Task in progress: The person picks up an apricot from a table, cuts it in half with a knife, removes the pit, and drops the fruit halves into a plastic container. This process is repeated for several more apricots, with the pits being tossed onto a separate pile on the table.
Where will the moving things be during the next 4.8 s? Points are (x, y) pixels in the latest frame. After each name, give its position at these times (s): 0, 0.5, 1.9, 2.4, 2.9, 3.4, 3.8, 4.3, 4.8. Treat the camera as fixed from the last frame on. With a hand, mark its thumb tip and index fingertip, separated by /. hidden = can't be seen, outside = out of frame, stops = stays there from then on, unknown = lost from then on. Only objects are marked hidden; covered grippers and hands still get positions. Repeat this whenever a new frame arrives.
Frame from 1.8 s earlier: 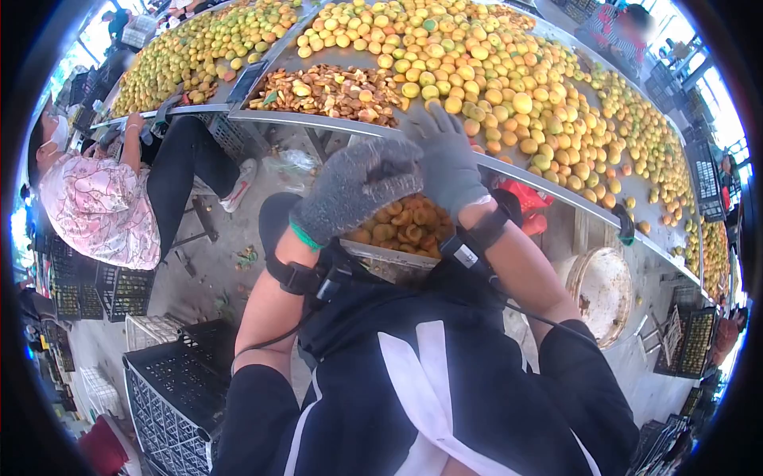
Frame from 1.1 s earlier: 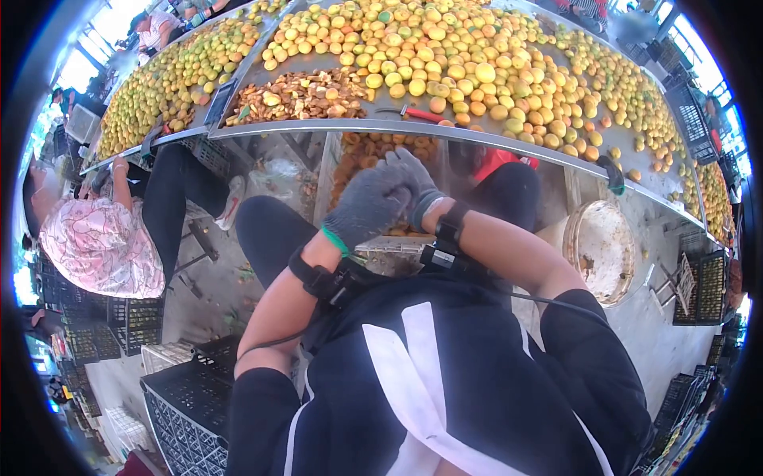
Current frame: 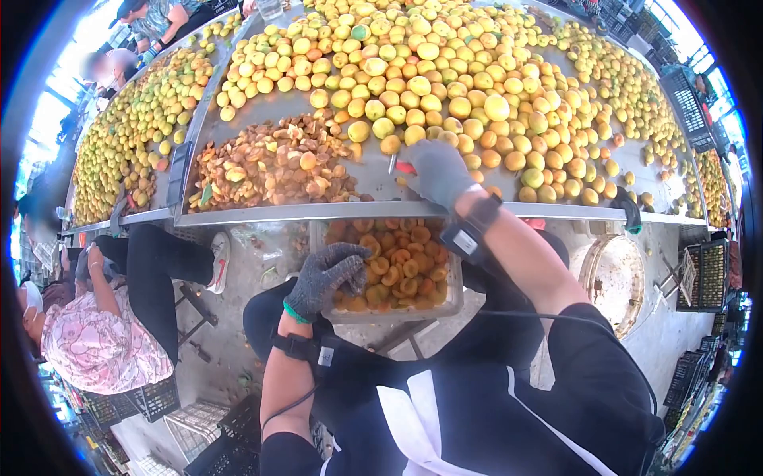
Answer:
red-handled curved knife: (403, 167) (347, 211) (370, 187) (364, 200) (360, 193) (353, 194) (359, 198) (362, 192) (353, 184)
yellow-orange apricot: (456, 192) (456, 192) (419, 166) (406, 189) (385, 178) (391, 199) (391, 206) (396, 192) (392, 185)
left hand: (354, 260)/(364, 252) (380, 221)/(371, 187) (373, 199)/(382, 197) (364, 204)/(373, 203) (356, 196)/(372, 201) (355, 205)/(361, 201) (365, 215)/(365, 202) (375, 215)/(365, 194) (355, 196)/(359, 191)
right hand: (411, 170)/(412, 157) (377, 238)/(365, 217) (427, 135)/(400, 127) (378, 185)/(371, 175) (385, 158)/(366, 151) (366, 216)/(369, 173) (371, 215)/(363, 185) (364, 192)/(363, 189) (362, 190)/(359, 169)

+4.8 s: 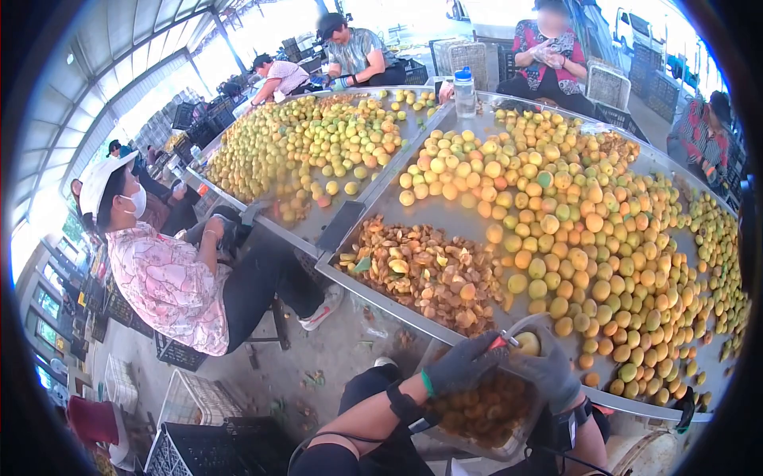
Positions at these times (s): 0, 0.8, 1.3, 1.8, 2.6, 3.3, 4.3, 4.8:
red-handled curved knife: (503, 338) (510, 339) (504, 338) (506, 353) (487, 310) (513, 347) stops
yellow-orange apricot: (526, 345) (523, 347) (525, 347) (527, 356) (558, 334) (566, 334) (563, 337) (559, 336)
left hand: (504, 353)/(506, 347) (505, 356)/(510, 342) (500, 362)/(501, 347) (499, 360)/(501, 345) (503, 338)/(507, 327) (518, 357)/(516, 349) (524, 359)/(521, 346) (521, 353)/(522, 343)
right hand: (513, 354)/(518, 334) (512, 360)/(514, 336) (506, 363)/(520, 333) (507, 369)/(517, 342) (544, 336)/(550, 319) (560, 349)/(565, 307) (554, 349)/(565, 314) (550, 348)/(562, 313)

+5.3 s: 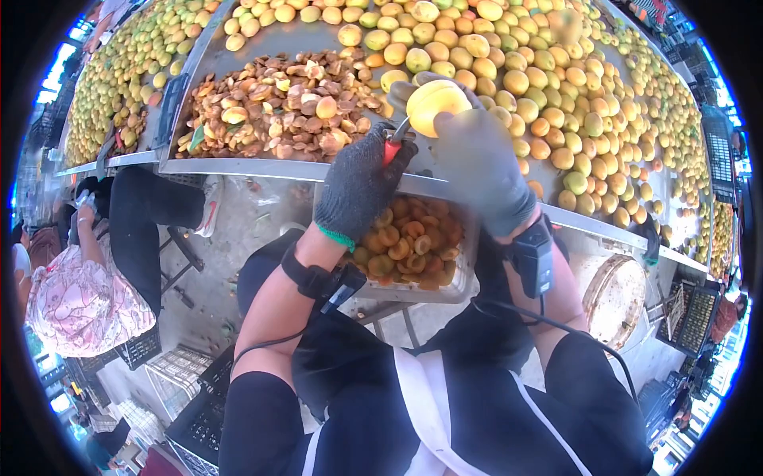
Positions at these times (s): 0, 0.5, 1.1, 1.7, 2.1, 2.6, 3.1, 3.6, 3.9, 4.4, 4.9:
red-handled curved knife: (396, 140) (383, 139) (368, 134) (379, 125) (381, 126) (379, 128) (384, 131) (375, 131) (368, 133) (386, 135) (403, 129)
yellow-orange apricot: (438, 108) (413, 103) (389, 108) (402, 106) (403, 109) (411, 103) (408, 110) (399, 115) (397, 114) (403, 115) (427, 111)
left hand: (413, 154)/(397, 146) (383, 154)/(380, 144) (369, 145)/(360, 137) (362, 145)/(365, 123) (360, 145)/(364, 123) (370, 141)/(370, 121) (386, 146)/(375, 129) (380, 151)/(369, 139) (375, 155)/(363, 147) (387, 156)/(375, 141) (399, 148)/(389, 121)
right hand: (442, 116)/(430, 79) (399, 134)/(404, 87) (397, 115)/(389, 84) (402, 111)/(389, 97) (403, 106)/(388, 104) (396, 121)/(391, 100) (417, 105)/(394, 104) (404, 107)/(391, 99) (397, 114)/(387, 98) (421, 101)/(387, 98) (424, 103)/(413, 93)

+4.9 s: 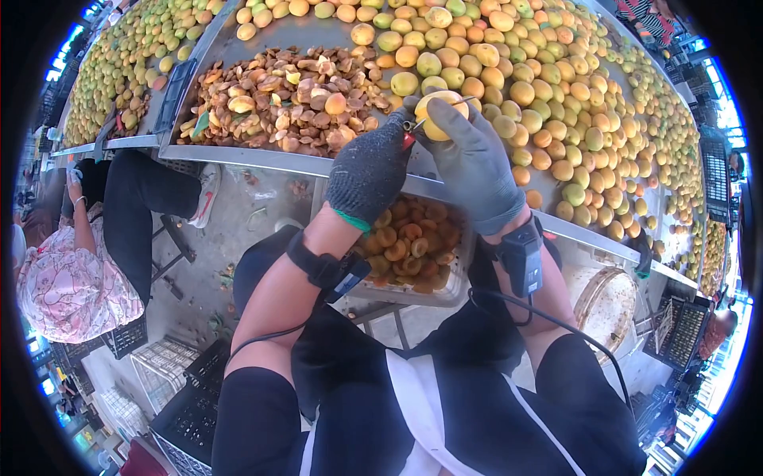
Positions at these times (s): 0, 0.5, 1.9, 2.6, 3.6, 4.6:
red-handled curved knife: (414, 131) (396, 129) (366, 108) (353, 96) (356, 93) (356, 91)
yellow-orange apricot: (441, 114) (431, 106) (382, 143) (392, 128) (392, 133) (399, 134)
left hand: (408, 149)/(400, 122) (389, 149)/(382, 127) (408, 155)/(372, 96) (398, 115)/(396, 99) (386, 114)/(395, 108) (388, 119)/(397, 110)
right hand: (440, 106)/(429, 96) (437, 97)/(412, 94) (397, 130)/(374, 142) (398, 121)/(393, 101) (370, 148)/(379, 111) (407, 127)/(388, 134)

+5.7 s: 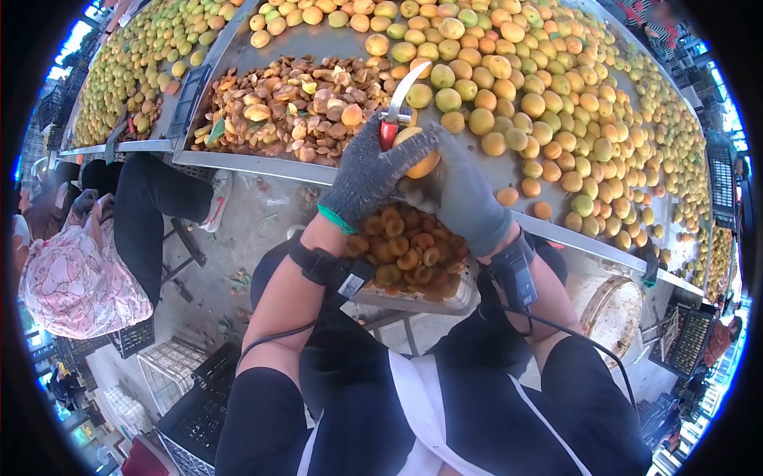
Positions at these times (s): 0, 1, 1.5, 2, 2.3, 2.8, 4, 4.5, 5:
red-handled curved knife: (391, 118) (378, 108) (403, 137) (419, 148) (423, 149) (417, 149) (427, 153) stops
yellow-orange apricot: (416, 152) (423, 134) (471, 115) (468, 121) (469, 121) (469, 121) (474, 132) (469, 128) (468, 127)
left hand: (426, 139)/(413, 122) (410, 145)/(409, 132) (414, 153)/(403, 124) (427, 166)/(409, 151) (428, 166)/(413, 154) (426, 162)/(412, 149) (423, 164)/(414, 151) (423, 160)/(410, 152) (423, 163)/(413, 146)
right hand: (435, 126)/(403, 153) (440, 128)/(420, 127) (484, 119)/(468, 95) (476, 124)/(464, 95) (479, 123)/(463, 96) (482, 122)/(466, 97) (479, 125)/(464, 114) (474, 119)/(458, 114) (472, 125)/(454, 106)

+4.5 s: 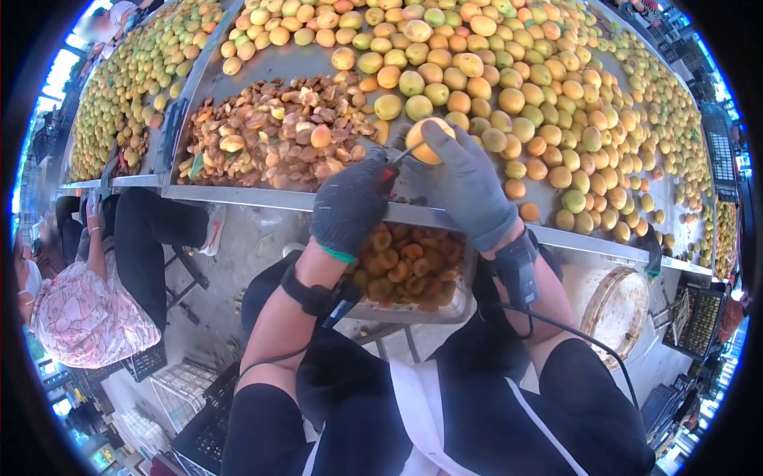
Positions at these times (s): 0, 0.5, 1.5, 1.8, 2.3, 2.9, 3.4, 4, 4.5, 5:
red-handled curved knife: (395, 164) (390, 168) (354, 139) (345, 136) (276, 123) (340, 134) (280, 134) (280, 152) (264, 161) (249, 155)
yellow-orange apricot: (430, 140) (426, 140) (372, 156) (367, 165) (301, 129) (372, 155) (403, 205) (368, 224) (358, 228) (352, 210)
left hand: (390, 177)/(376, 170) (389, 181)/(378, 165) (390, 166)/(367, 125) (378, 160)/(354, 133) (287, 111)/(316, 122) (373, 159)/(367, 135) (301, 128)/(325, 117) (277, 126)/(306, 107) (262, 143)/(299, 138) (239, 129)/(274, 122)
right hand: (432, 131)/(419, 126) (428, 139)/(410, 120) (369, 182)/(371, 145) (372, 173)/(368, 147) (400, 184)/(375, 167) (392, 164)/(371, 146) (401, 208)/(384, 175) (352, 218)/(345, 209) (345, 224)/(333, 210) (332, 226)/(334, 196)

